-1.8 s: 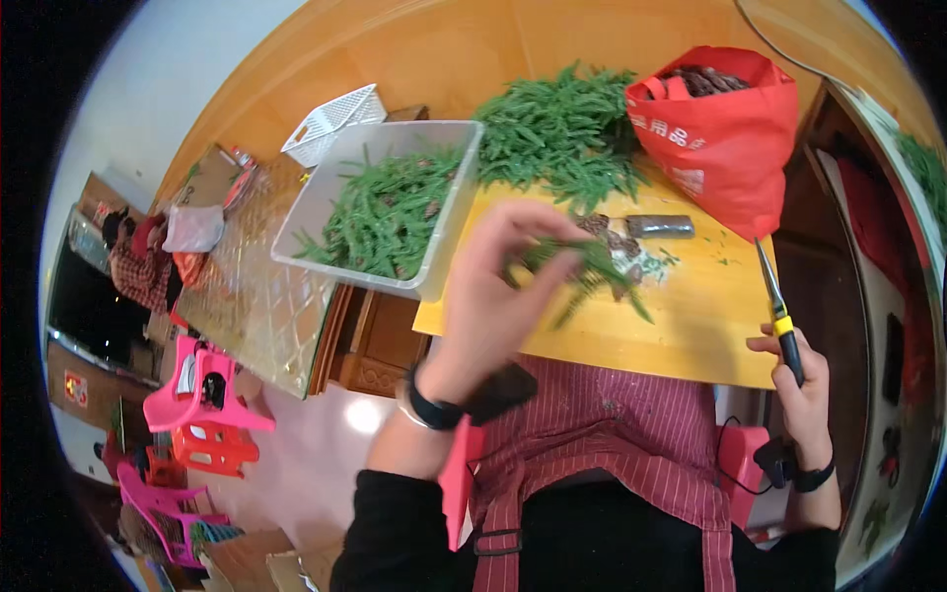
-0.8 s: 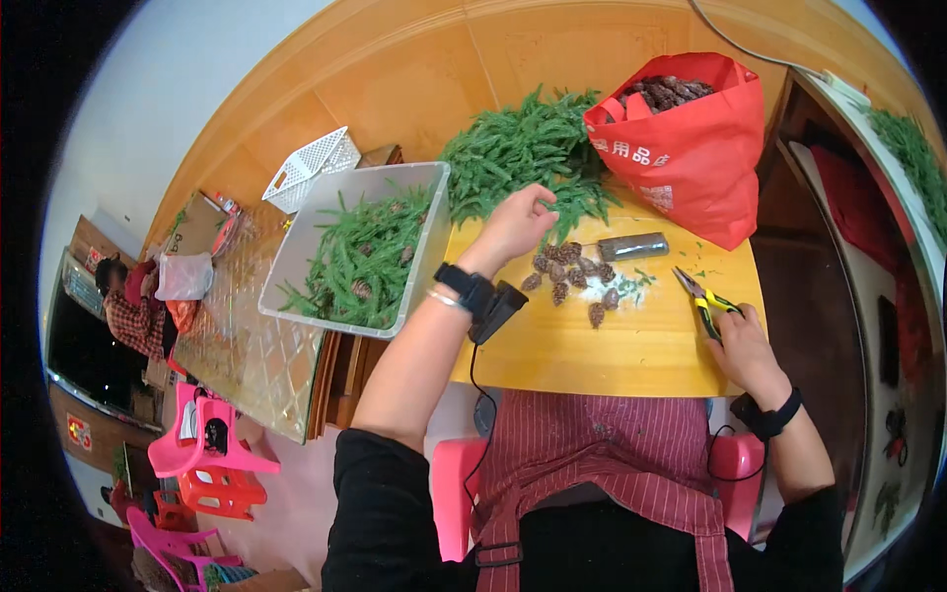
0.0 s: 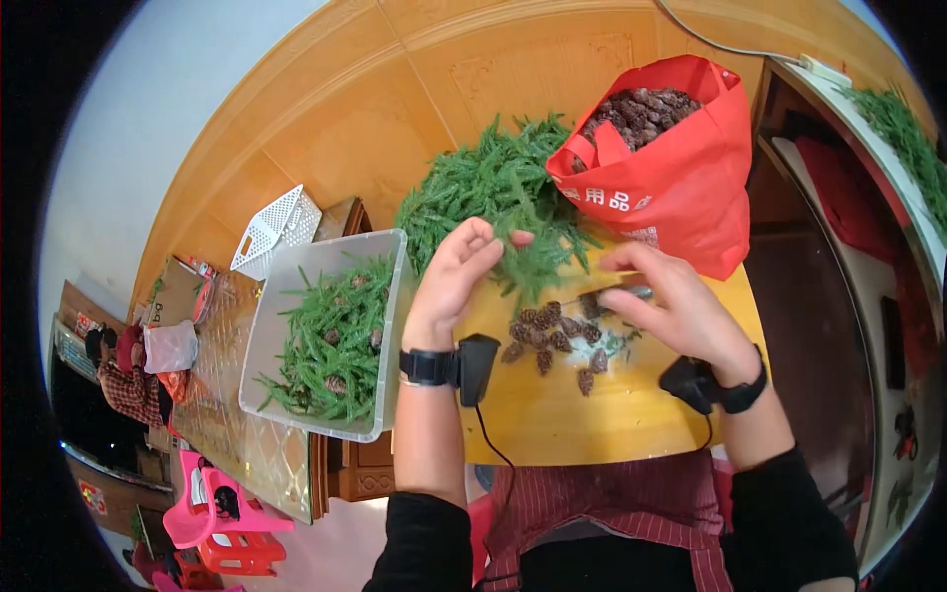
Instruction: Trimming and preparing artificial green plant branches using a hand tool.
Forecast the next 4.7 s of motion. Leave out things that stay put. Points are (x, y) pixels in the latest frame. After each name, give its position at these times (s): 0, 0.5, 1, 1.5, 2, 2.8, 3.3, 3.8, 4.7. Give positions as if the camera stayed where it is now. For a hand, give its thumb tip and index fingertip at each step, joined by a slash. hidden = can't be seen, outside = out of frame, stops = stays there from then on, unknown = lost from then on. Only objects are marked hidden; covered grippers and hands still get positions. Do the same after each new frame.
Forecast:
yellow and black needle-nose pliers: (686, 335) (669, 323) stops
green artificial pine branch: (533, 258) (572, 287) (573, 295) (574, 296) (572, 300) (571, 299) (571, 299) (572, 297) (565, 308)
left hand: (510, 248)/(507, 242) (541, 276)/(555, 262) (558, 296)/(552, 285) (599, 341)/(532, 239) (590, 328)/(548, 246) (578, 316)/(544, 244) (581, 319)/(547, 246) (580, 319)/(552, 248) (538, 283)/(587, 300)
right hand: (614, 294)/(613, 265) (599, 273)/(596, 254) (596, 306)/(598, 267) (604, 289)/(595, 277) (597, 299)/(594, 286) (598, 310)/(592, 283) (596, 311)/(593, 286) (596, 312)/(593, 287) (602, 299)/(598, 278)

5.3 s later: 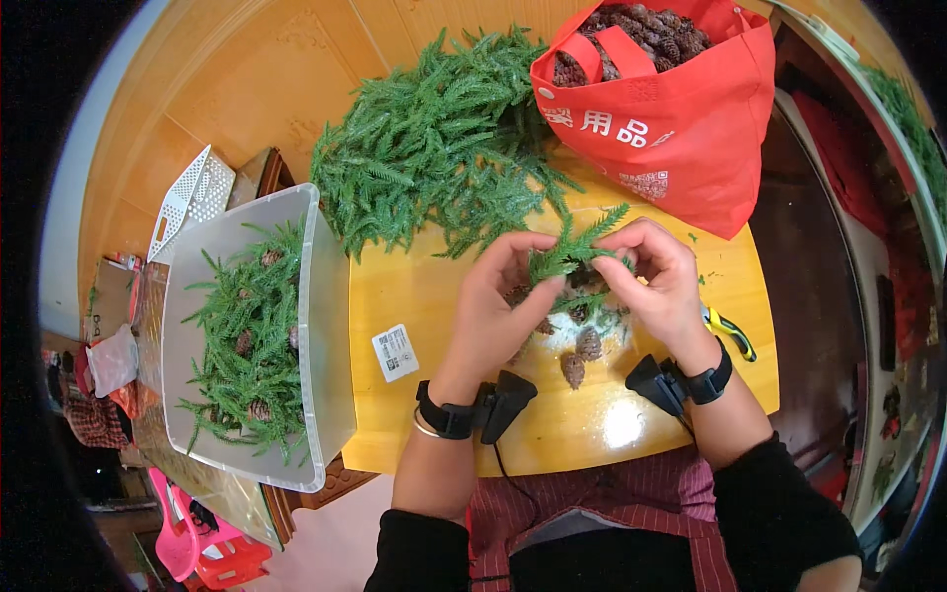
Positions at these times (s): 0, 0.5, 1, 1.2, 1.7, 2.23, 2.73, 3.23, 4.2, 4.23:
green artificial pine branch: (565, 266) (560, 265) (557, 266) (556, 264) (547, 255) (550, 284) (564, 289) (567, 285) (560, 282) (560, 282)
left hand: (561, 285)/(552, 243) (549, 266)/(542, 241) (520, 251)/(524, 239) (530, 260)/(524, 248) (533, 269)/(520, 257) (539, 270)/(529, 251) (549, 279)/(541, 260) (554, 282)/(538, 269) (543, 271)/(541, 257) (536, 266)/(532, 253)
right hand: (601, 263)/(601, 251) (598, 263)/(601, 251) (596, 265)/(601, 256) (599, 262)/(602, 250) (620, 256)/(658, 228) (577, 324)/(558, 243) (594, 317)/(580, 257) (607, 294)/(587, 252) (614, 271)/(589, 253) (617, 267)/(590, 250)

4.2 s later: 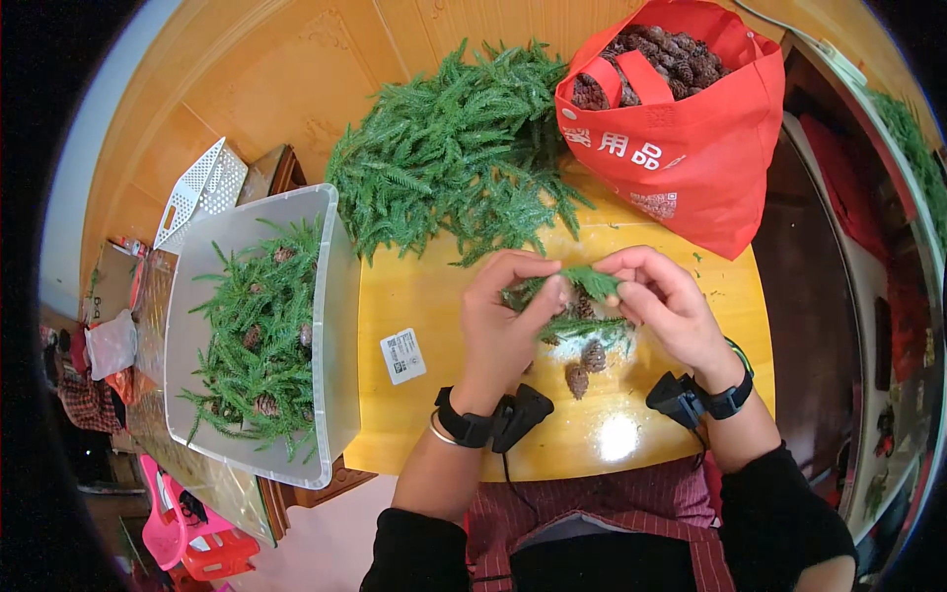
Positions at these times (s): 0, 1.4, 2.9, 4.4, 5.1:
green artificial pine branch: (573, 295) (555, 276) (556, 283) (560, 322) (550, 315)
left hand: (550, 279)/(546, 266) (539, 271)/(532, 254) (530, 268)/(527, 264) (555, 302)/(556, 298) (548, 296)/(551, 285)
right hand: (627, 283)/(602, 265) (583, 265)/(566, 247) (558, 276)/(560, 256) (580, 328)/(583, 312) (578, 300)/(598, 299)

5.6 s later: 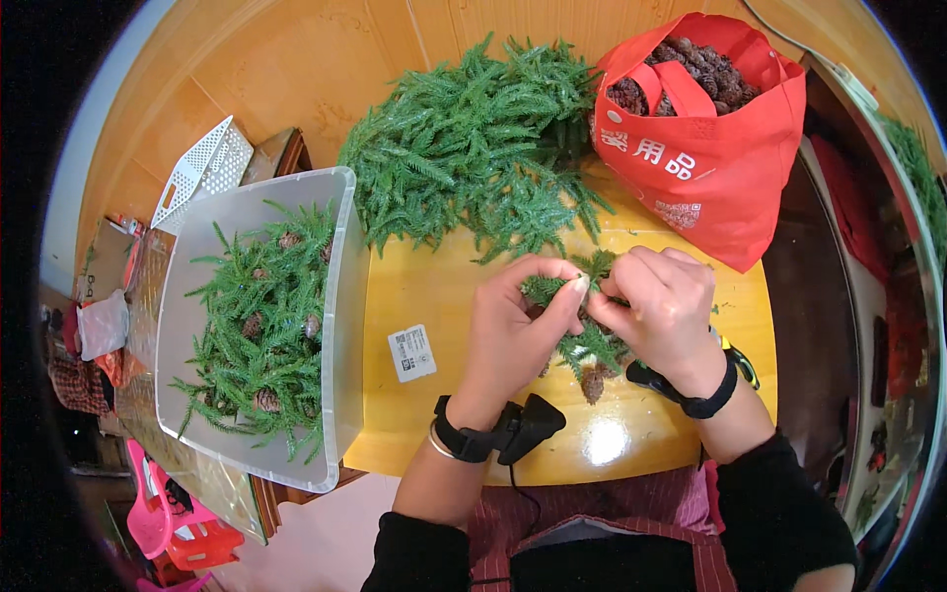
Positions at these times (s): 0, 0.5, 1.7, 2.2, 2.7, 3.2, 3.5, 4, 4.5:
green artificial pine branch: (583, 308) (581, 294) (582, 310) (597, 327) (582, 318) (584, 306) (585, 291) (592, 310) (588, 312)
left hand: (578, 288)/(577, 280) (558, 285)/(558, 279) (564, 282)/(567, 277) (585, 302)/(588, 295) (575, 295)/(575, 295) (570, 290)/(567, 274) (582, 308)/(582, 296) (579, 302)/(576, 289) (576, 296)/(579, 288)
right hand: (602, 291)/(625, 290) (604, 279)/(589, 272) (611, 275)/(595, 266) (618, 333)/(615, 312) (606, 304)/(625, 301) (608, 292)/(608, 294) (618, 286)/(601, 278) (610, 292)/(607, 264) (603, 300)/(614, 286)

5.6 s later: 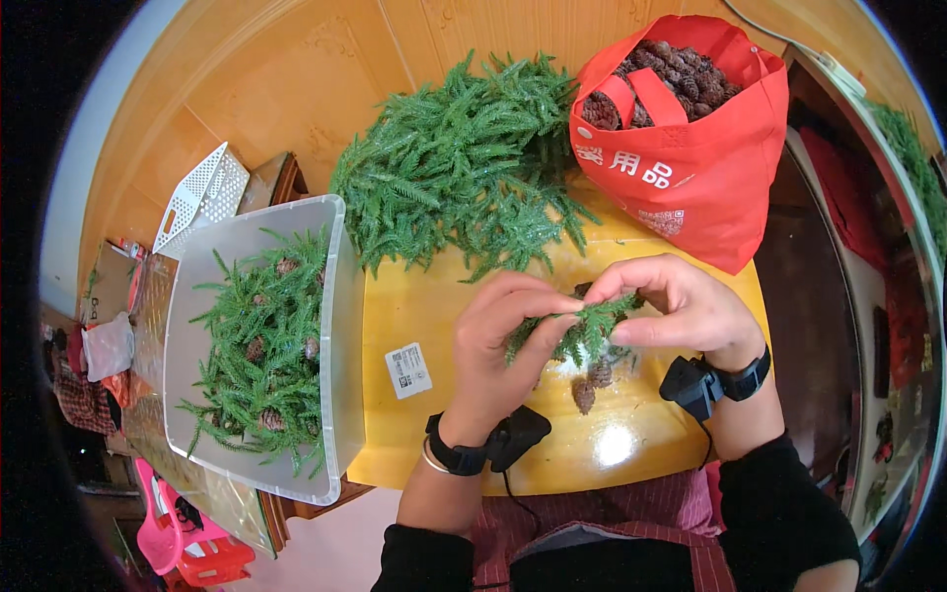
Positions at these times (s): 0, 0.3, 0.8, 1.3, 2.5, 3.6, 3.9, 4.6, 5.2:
yellow and black needle-nose pliers: hidden hidden hidden hidden hidden (708, 352) (735, 352) (742, 442) (717, 435)
green artificial pine branch: (583, 326) (583, 325) (588, 336) (583, 333) (582, 334) (665, 401) (691, 423) (695, 462) (664, 455)
left hand: (569, 320)/(571, 308) (569, 319)/(570, 307) (577, 324)/(578, 313) (572, 322)/(573, 311) (578, 327)/(579, 315) (636, 396)/(640, 389) (667, 421)/(674, 414) (682, 453)/(689, 450) (658, 445)/(652, 442)
right hand: (612, 337)/(588, 313) (611, 336)/(586, 312) (610, 329)/(594, 320) (609, 335)/(592, 318) (602, 338)/(600, 320) (711, 391)/(728, 343) (736, 382)/(741, 366) (724, 471)/(753, 458) (706, 465)/(739, 448)

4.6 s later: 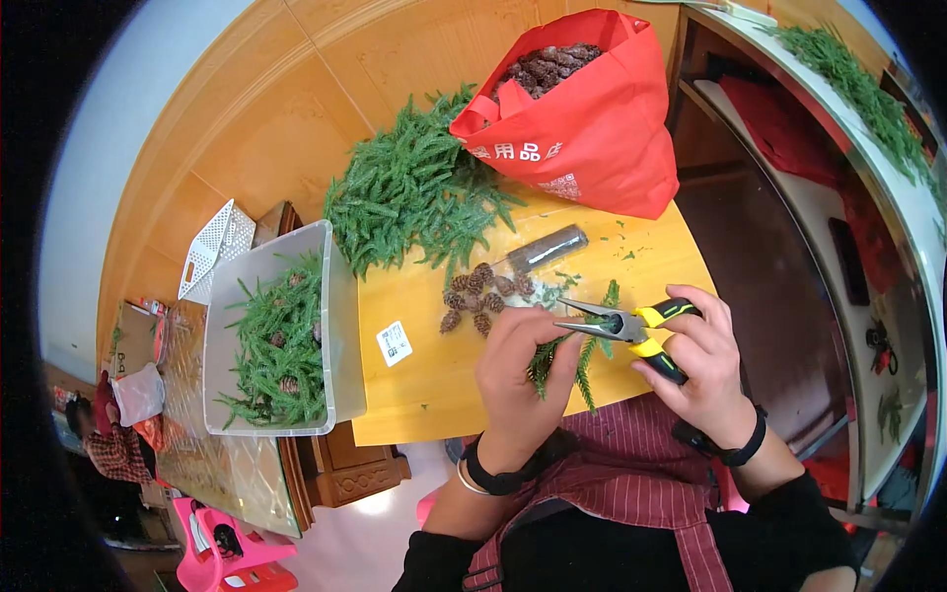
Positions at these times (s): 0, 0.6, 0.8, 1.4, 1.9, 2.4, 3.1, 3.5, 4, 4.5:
yellow and black needle-nose pliers: (639, 329) (610, 325) (602, 325) (645, 373) (633, 358) (626, 358) stops
green artificial pine branch: (583, 342) (562, 345) (556, 344) (529, 312) (534, 306) (545, 305) (553, 312) (549, 313) (559, 315) (572, 317)
left hand: (570, 336)/(568, 328) (556, 338)/(545, 332) (548, 336)/(541, 331) (511, 328)/(506, 319) (518, 328)/(517, 313) (534, 329)/(535, 318) (542, 333)/(544, 324) (540, 330)/(538, 323) (538, 322)/(536, 315) (546, 318)/(548, 311)
right hand: (643, 366)/(664, 347) (623, 362)/(645, 339) (617, 361)/(639, 341) (659, 408)/(638, 394) (650, 399)/(623, 382) (644, 401)/(617, 382) (647, 399)/(633, 409) (642, 399)/(634, 409) (630, 396)/(636, 390) (639, 403)/(617, 401)

